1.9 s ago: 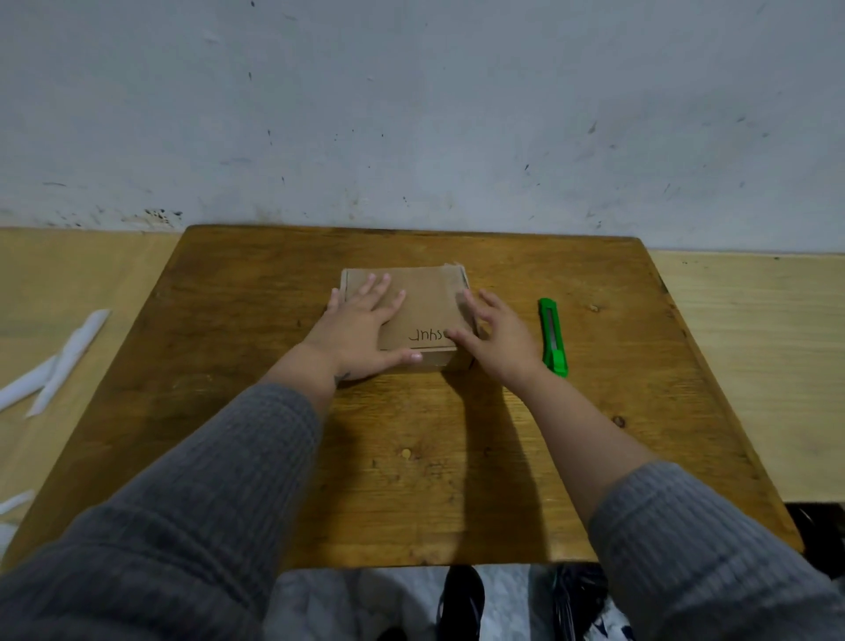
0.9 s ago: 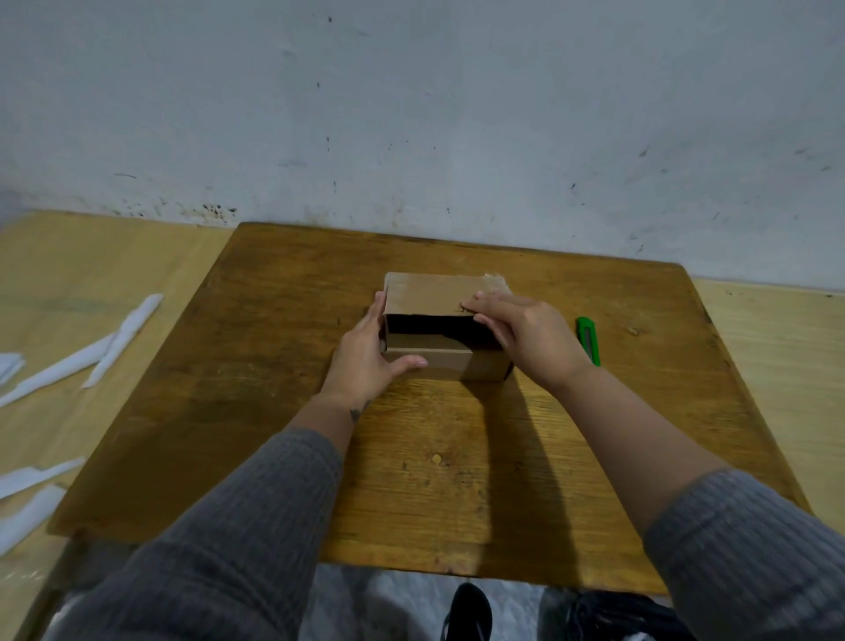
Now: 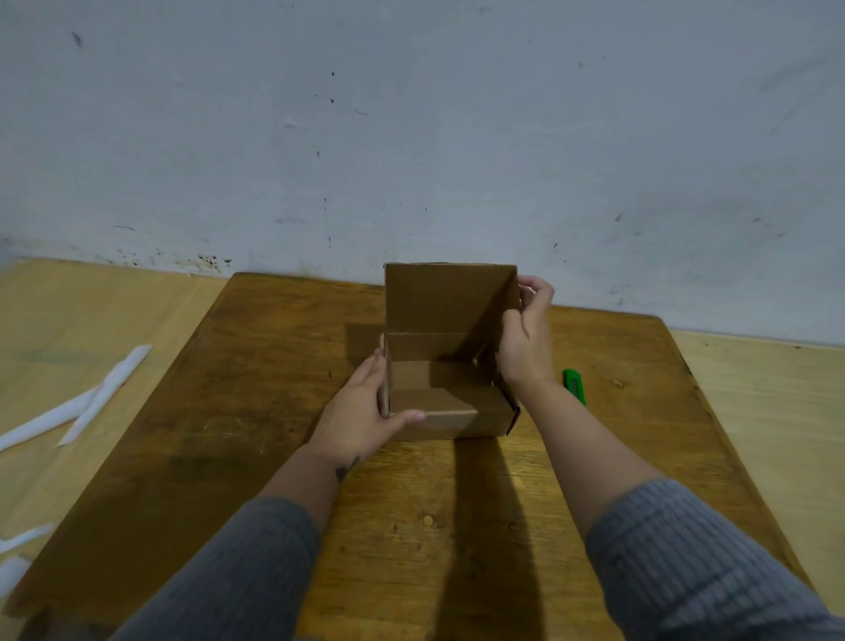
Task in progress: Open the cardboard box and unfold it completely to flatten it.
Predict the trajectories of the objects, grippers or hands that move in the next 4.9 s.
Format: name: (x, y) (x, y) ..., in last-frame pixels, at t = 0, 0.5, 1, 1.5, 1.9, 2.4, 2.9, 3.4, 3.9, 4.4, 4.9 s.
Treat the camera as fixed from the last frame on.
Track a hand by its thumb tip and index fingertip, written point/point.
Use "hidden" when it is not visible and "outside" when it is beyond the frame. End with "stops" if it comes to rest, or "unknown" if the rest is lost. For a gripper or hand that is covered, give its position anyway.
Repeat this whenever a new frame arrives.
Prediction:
brown cardboard box: (449, 359) (446, 350) (447, 356) (447, 357) (439, 358) (437, 353) (437, 355) (443, 376) (443, 392) (433, 393) (432, 392)
left hand: (427, 408)/(383, 341) (422, 410)/(383, 342) (427, 410)/(381, 342) (390, 365)/(383, 340) (393, 379)/(393, 336) (414, 357)/(411, 318) (417, 339)/(412, 317) (428, 378)/(411, 320) (434, 387)/(414, 318) (417, 418)/(414, 327) (404, 423)/(389, 345)
right hand: (512, 309)/(517, 278) (510, 270)/(509, 255) (501, 262)/(493, 282) (509, 315)/(546, 310) (495, 389)/(493, 374) (455, 390)/(457, 380) (480, 371)/(475, 373) (464, 457)/(452, 423) (444, 490)/(441, 458) (437, 438)/(449, 341) (439, 445)/(437, 345)

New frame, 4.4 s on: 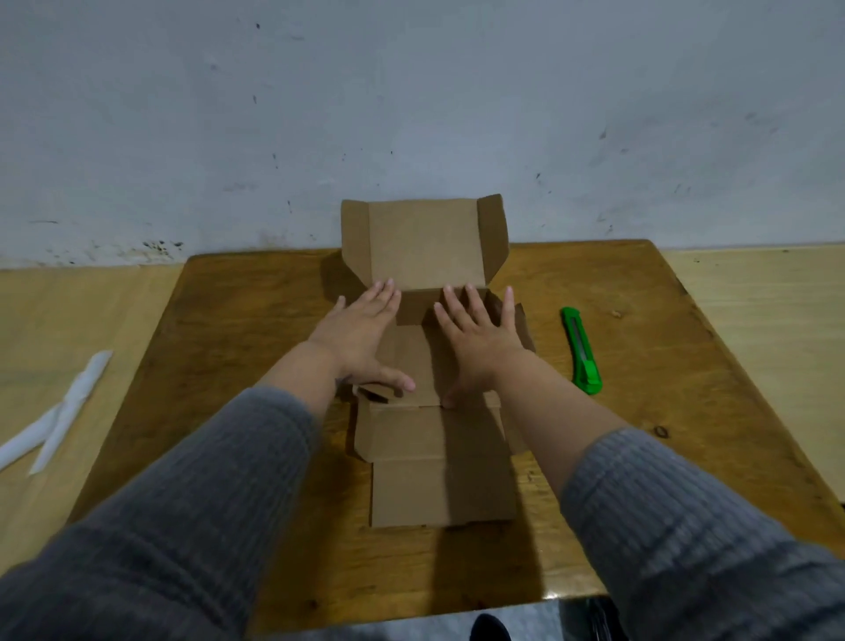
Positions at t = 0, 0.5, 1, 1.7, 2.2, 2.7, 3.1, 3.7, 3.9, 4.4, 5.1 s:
brown cardboard box: (430, 354) (430, 354) (425, 369) (419, 390) (418, 399) (420, 402) (428, 369) (424, 368) (426, 364) (418, 376) (433, 365)
left hand: (418, 383)/(399, 287) (405, 390)/(376, 310) (334, 360)/(340, 336) (320, 403)/(306, 364) (336, 462)/(358, 386) (332, 479)/(352, 419) (337, 425)/(326, 370) (375, 431)/(355, 382) (376, 422)/(353, 372) (411, 421)/(344, 350) (401, 409)/(390, 320)
right hand: (442, 400)/(439, 297) (445, 406)/(426, 303) (440, 425)/(424, 330) (435, 445)/(424, 344) (445, 439)/(440, 393) (515, 525)/(493, 449) (516, 429)/(533, 376) (498, 411)/(476, 380) (482, 423)/(474, 376) (477, 377)/(464, 353) (508, 393)/(589, 331)

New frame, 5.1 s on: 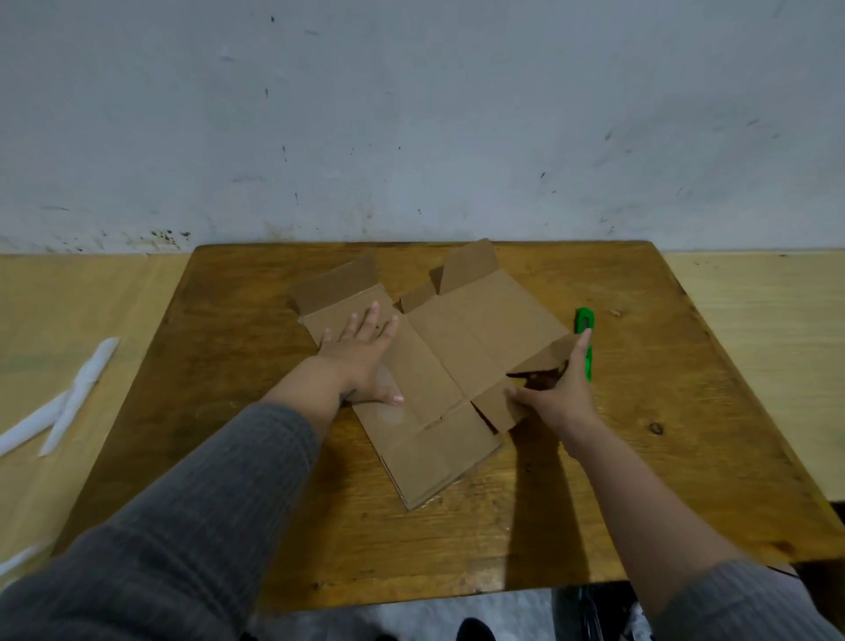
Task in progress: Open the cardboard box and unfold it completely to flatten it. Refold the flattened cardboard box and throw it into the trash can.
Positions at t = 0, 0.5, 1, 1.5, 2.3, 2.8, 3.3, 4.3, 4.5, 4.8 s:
brown cardboard box: (436, 359) (437, 365) (437, 359) (444, 356) (412, 372) (398, 376) (393, 377) (372, 385) (363, 388) (369, 392)
left hand: (403, 402)/(394, 315) (394, 385)/(402, 297) (408, 396)/(409, 307) (404, 399)/(406, 308) (401, 386)/(352, 310) (334, 347)/(314, 311) (369, 337)/(344, 295) (353, 345)/(318, 316) (357, 371)/(312, 324) (357, 377)/(314, 331)
right hand: (509, 387)/(589, 329) (510, 388)/(558, 316) (555, 367)/(607, 337) (524, 379)/(591, 305) (500, 417)/(475, 355) (464, 403)/(446, 365) (440, 427)/(415, 363) (394, 461)/(395, 360) (385, 469)/(389, 371) (394, 401)/(386, 370)

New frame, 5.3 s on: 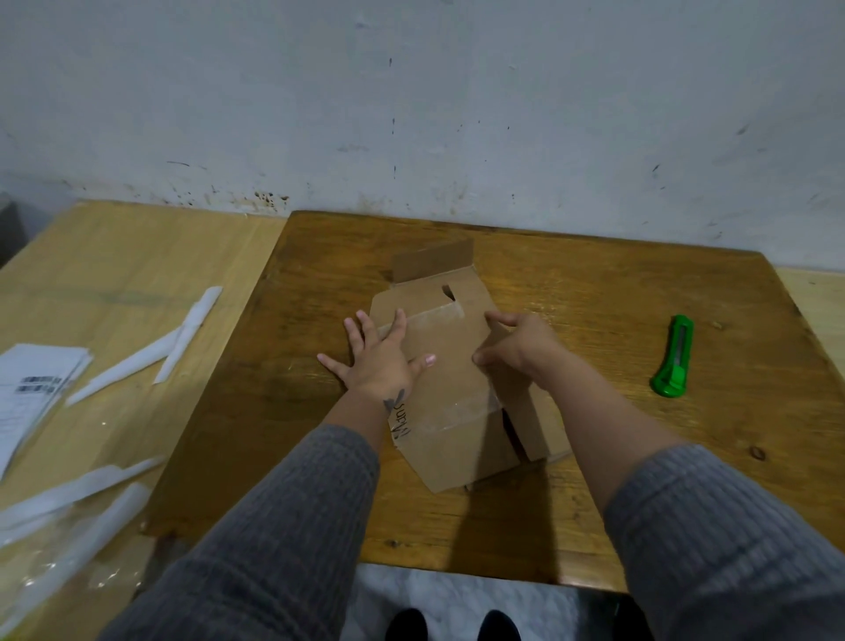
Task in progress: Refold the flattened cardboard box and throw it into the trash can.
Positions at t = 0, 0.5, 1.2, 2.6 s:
brown cardboard box: (452, 374) (474, 377) outside outside
left hand: (434, 353)/(398, 305) (445, 356)/(387, 303) outside/(597, 532) outside/(683, 633)
right hand: (471, 359)/(488, 312) (502, 364)/(513, 298) outside outside

